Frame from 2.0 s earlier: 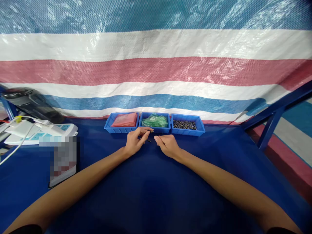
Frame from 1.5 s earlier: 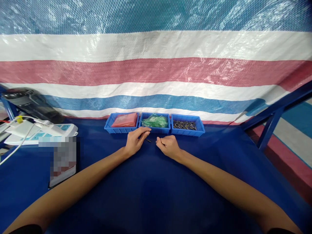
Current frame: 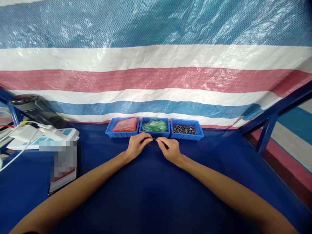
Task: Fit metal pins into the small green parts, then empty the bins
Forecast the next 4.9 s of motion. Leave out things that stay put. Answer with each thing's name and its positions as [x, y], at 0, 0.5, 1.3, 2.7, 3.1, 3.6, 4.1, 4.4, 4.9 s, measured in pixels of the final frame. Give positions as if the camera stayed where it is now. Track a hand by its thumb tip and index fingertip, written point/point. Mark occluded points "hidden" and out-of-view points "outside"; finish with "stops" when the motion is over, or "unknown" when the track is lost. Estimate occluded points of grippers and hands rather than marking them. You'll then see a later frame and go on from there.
thin metal pin: [149, 146] [149, 146] [150, 146] [156, 137] [155, 138] stops
thin metal pin: [155, 139] [154, 132] [147, 136] [154, 137] stops
left hand: [152, 139]/[151, 139] [149, 137]/[152, 132] [144, 133]/[148, 131] [151, 138]/[154, 137] stops
right hand: [159, 141]/[155, 141] [165, 133]/[161, 135] [154, 146]/[149, 148] [158, 139]/[155, 138] [157, 140]/[154, 139] stops

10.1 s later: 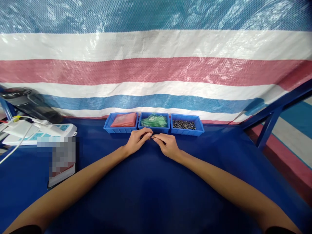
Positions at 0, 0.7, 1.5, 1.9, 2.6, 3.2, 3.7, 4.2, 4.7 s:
thin metal pin: [153, 136] [156, 134] [155, 135] [154, 136] [154, 134] [154, 133] [153, 136] [152, 136] [159, 129]
right hand: [155, 139]/[151, 139] [159, 134]/[155, 137] [157, 136]/[155, 139] [155, 137]/[153, 141] [155, 137]/[155, 143] [157, 136]/[153, 134] [155, 138]/[152, 136] [153, 141]/[150, 142] [158, 132]/[157, 134]

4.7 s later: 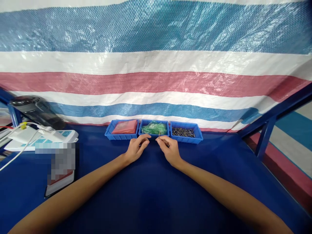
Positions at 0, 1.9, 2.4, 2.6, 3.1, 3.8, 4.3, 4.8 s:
thin metal pin: [158, 136] hidden hidden hidden hidden hidden [151, 143] [153, 144]
left hand: [147, 141]/[150, 137] [140, 142]/[141, 142] [150, 145]/[151, 144] [151, 144]/[152, 143] [150, 142]/[152, 141] [149, 143]/[151, 142] [146, 138]/[150, 138] [148, 141]/[152, 137]
right hand: [158, 139]/[156, 142] [173, 176]/[161, 172] [158, 143]/[155, 141] [157, 143]/[154, 141] [156, 143]/[154, 144] [154, 142]/[154, 147] [155, 142]/[158, 151] [156, 141]/[159, 150]

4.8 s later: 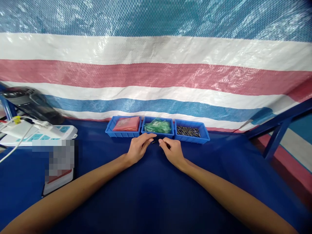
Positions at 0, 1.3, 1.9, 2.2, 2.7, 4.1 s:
thin metal pin: [157, 143] [158, 140] [158, 140] [158, 141] [158, 141] [164, 149]
right hand: [160, 140]/[163, 149] [160, 143]/[158, 145] [160, 143]/[156, 139] [161, 142]/[157, 143] [161, 142]/[157, 144] [178, 129]/[172, 129]

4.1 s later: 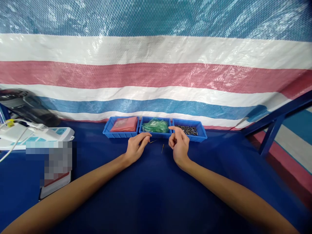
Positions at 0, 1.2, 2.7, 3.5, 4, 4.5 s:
thin metal pin: [162, 149] [162, 149] [161, 140] [157, 139] [148, 145] [142, 156]
left hand: [148, 137]/[152, 136] [136, 124]/[139, 124] [150, 143]/[149, 143] [142, 134]/[142, 137] [125, 113]/[128, 116] [131, 112]/[134, 114]
right hand: [176, 128]/[170, 129] [174, 130]/[173, 125] [161, 140]/[159, 140] [161, 139]/[158, 139] [155, 145]/[150, 144] [147, 159]/[147, 160]

